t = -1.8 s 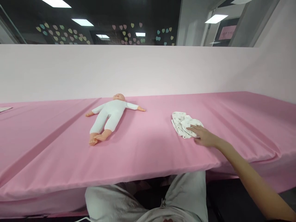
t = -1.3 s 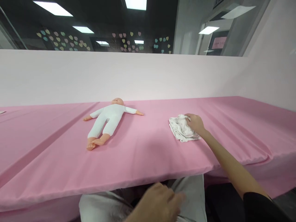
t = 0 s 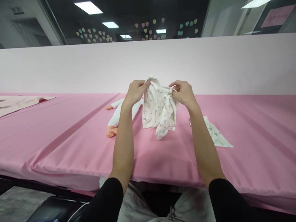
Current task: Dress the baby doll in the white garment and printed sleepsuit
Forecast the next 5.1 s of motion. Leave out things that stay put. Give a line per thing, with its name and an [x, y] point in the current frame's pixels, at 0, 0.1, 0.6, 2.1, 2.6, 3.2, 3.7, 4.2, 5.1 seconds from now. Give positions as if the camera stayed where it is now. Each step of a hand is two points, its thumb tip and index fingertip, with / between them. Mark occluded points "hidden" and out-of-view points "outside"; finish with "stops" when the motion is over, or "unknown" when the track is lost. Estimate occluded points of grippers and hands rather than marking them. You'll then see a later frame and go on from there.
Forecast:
white printed baby shirt: [160, 108] [159, 107] [166, 109] [165, 114] [165, 112] [166, 131] [165, 129] [167, 125] [169, 120]
right hand: [172, 92]/[169, 88] [177, 91]/[174, 88] [184, 83]/[183, 74] [190, 87]/[190, 83] [238, 81]/[241, 70] [190, 113]/[185, 114] [183, 117]/[182, 117] unknown

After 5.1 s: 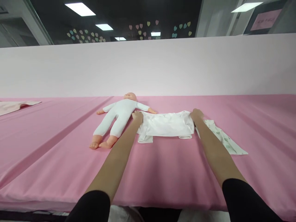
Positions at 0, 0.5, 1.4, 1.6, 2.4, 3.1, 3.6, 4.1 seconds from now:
baby doll with white body: [123, 111] [122, 110] [153, 110] [163, 116] [165, 126] [173, 125] [176, 124] [172, 123]
white printed baby shirt: [166, 125] [161, 126] [161, 126] [161, 126] [146, 130] [143, 123] [149, 129] [145, 131]
left hand: [140, 117]/[141, 115] [122, 108]/[120, 106] [146, 116]/[146, 116] [156, 121]/[156, 119] [162, 130]/[163, 128] [156, 131]/[158, 130] [151, 116]/[139, 114] [143, 108]/[142, 107]
right hand: [193, 115]/[193, 113] [162, 106]/[159, 107] [164, 114]/[165, 104] [172, 119]/[173, 110] [165, 121]/[161, 115] [147, 111]/[149, 108] [152, 107]/[156, 101] [143, 113]/[144, 110]

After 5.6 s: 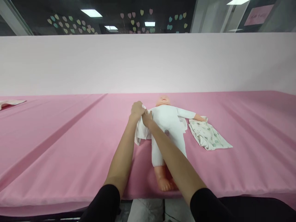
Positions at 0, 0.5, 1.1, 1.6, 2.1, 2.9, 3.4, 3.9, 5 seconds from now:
baby doll with white body: [166, 122] [168, 123] [168, 122] [167, 122] [165, 122] [163, 126] [162, 125] [160, 124] [158, 124]
white printed baby shirt: [142, 131] [146, 128] [137, 125] [143, 127] [140, 117] [137, 122] [140, 121] [149, 118] [147, 120]
left hand: [142, 109]/[142, 105] [148, 106]/[148, 104] [156, 108]/[157, 106] [151, 103]/[153, 101] [160, 106]/[164, 104] [164, 112]/[163, 100] [157, 112]/[162, 101] [174, 116]/[174, 111] [173, 110]/[178, 96]
right hand: [140, 118]/[138, 114] [169, 117]/[181, 112] [172, 119]/[173, 121] [173, 119]/[174, 119] [171, 120]/[171, 120] [169, 121]/[169, 121] [169, 121]/[168, 121] unknown

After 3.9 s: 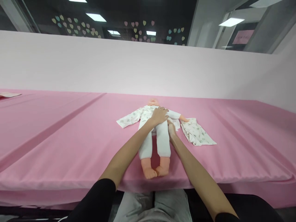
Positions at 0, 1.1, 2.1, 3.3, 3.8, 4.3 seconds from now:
white printed baby shirt: [146, 115] [144, 118] [145, 120] [147, 120] [148, 117] [153, 117]
left hand: [167, 115]/[168, 111] [167, 109]/[172, 97] [166, 110]/[173, 101] [165, 113]/[171, 104] unknown

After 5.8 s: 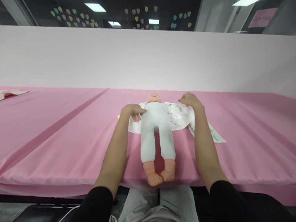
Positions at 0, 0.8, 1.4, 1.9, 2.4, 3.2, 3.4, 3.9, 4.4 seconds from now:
white printed baby shirt: [174, 115] [172, 116] [172, 115] [167, 112] [175, 115] [174, 111] stops
left hand: [146, 113]/[142, 116] [157, 120]/[147, 106] [158, 118]/[148, 105] [156, 113]/[148, 106] [145, 114]/[143, 113] [154, 121]/[146, 109] [155, 120]/[145, 108] [152, 118]/[145, 111] [151, 118]/[145, 111]
right hand: [180, 101]/[181, 102] [172, 98]/[174, 100] [165, 111]/[166, 110] [162, 109]/[168, 112] [192, 110]/[189, 112] [168, 117]/[169, 117] [170, 116]/[169, 121] [178, 119]/[176, 117] [181, 120]/[177, 120]

